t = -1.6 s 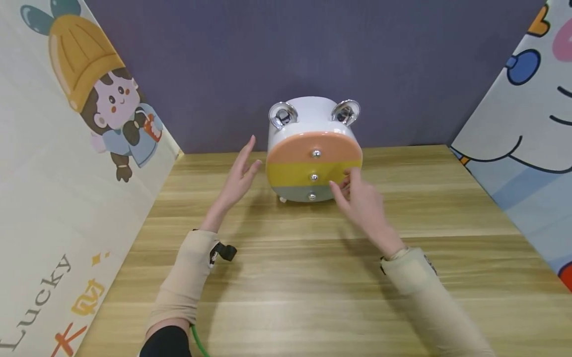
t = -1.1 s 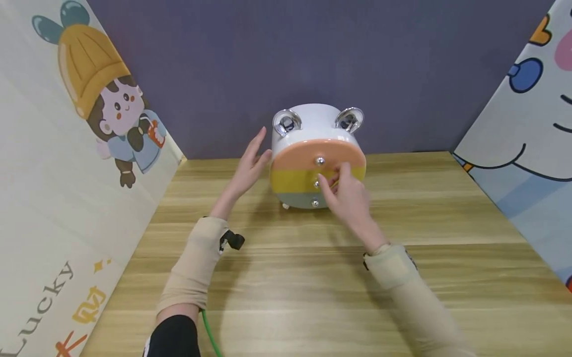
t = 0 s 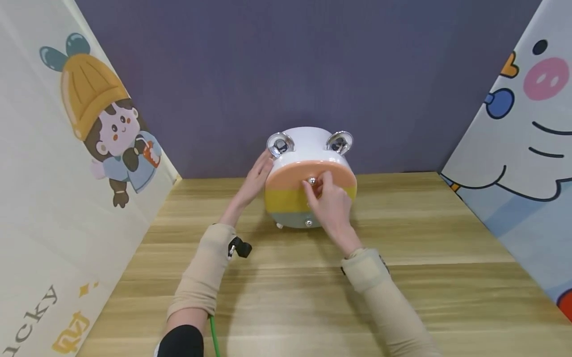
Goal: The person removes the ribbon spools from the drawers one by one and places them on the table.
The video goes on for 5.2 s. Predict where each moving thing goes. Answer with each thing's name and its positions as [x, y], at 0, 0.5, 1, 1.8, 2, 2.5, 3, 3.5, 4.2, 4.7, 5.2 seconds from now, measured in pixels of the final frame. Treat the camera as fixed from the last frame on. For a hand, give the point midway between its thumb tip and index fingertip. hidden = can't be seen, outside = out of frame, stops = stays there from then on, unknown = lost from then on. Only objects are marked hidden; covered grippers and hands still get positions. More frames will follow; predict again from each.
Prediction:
peach drawer with silver knob: [311, 177] [311, 177] [312, 181] [314, 188] [314, 188] [315, 192] [315, 194] [315, 198] stops
right hand: [314, 184] [314, 184] [315, 188] [318, 197] [318, 199] [320, 206] [321, 211] [321, 216] [323, 222] stops

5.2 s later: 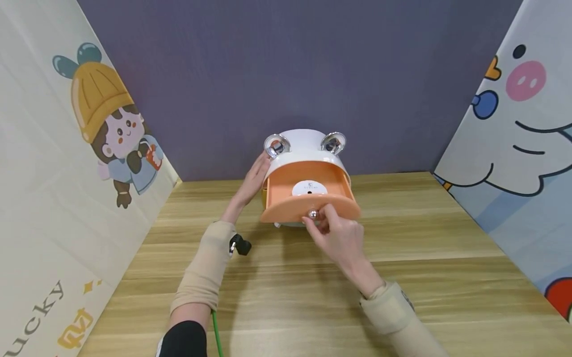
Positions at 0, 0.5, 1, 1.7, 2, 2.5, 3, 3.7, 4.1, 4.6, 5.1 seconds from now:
white spool of cream ribbon: [309, 190] [309, 190] [309, 190] [309, 190] [309, 190] [309, 193] [308, 190] [312, 186] [318, 181] [327, 181] [342, 180]
right hand: [317, 220] [334, 204] [330, 177] [320, 186] [317, 188] [315, 190] [313, 190] [315, 190] [322, 185] [330, 184] [346, 182]

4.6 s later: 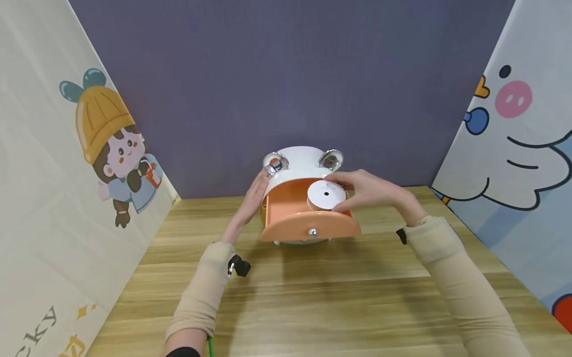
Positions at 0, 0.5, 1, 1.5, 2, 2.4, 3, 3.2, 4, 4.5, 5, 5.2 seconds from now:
white spool of cream ribbon: [326, 195] [341, 194] [365, 196] [390, 213] [398, 231] [400, 244] [402, 250] stops
right hand: [329, 198] [345, 197] [370, 198] [396, 216] [405, 233] [406, 247] [408, 254] [407, 254] [406, 255] stops

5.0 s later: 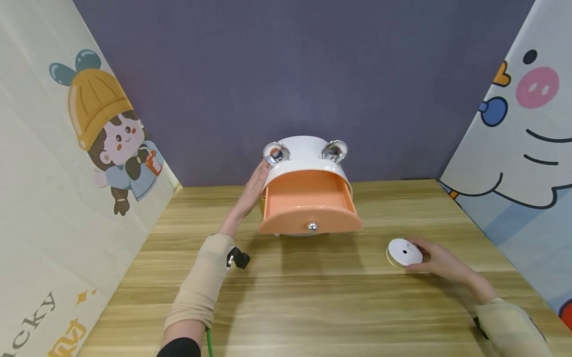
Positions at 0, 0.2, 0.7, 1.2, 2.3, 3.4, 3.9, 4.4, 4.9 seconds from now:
peach drawer with silver knob: [310, 208] [310, 208] [310, 208] [310, 208] [310, 208] [309, 205] [309, 200] [307, 193] [306, 188]
right hand: [410, 255] [410, 256] [410, 256] [413, 245] [331, 248] [315, 227] [313, 214] [312, 203] [311, 196]

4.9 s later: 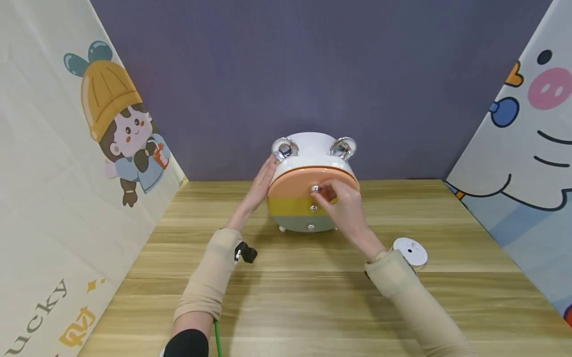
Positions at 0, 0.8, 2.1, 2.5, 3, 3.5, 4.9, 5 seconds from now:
right hand: [319, 193] [318, 188] [316, 215] [315, 212] [317, 211] [316, 210] [317, 214] [318, 215]

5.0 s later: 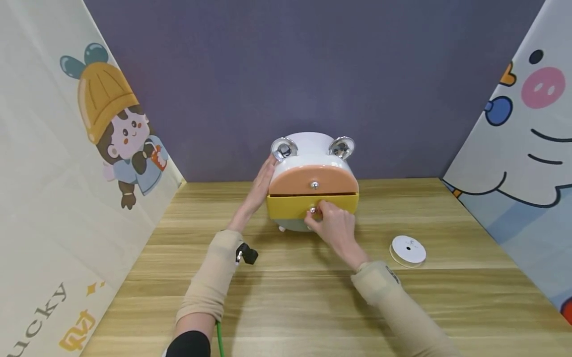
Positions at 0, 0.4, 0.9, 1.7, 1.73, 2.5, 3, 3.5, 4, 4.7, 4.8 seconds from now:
yellow drawer with silver knob: [313, 206] [314, 210] [315, 214] [316, 232] [316, 232] [317, 240] stops
right hand: [317, 215] [319, 221] [321, 228] [323, 251] [323, 252] [324, 263] [321, 265] [311, 224] [305, 227] [297, 234] [297, 233]

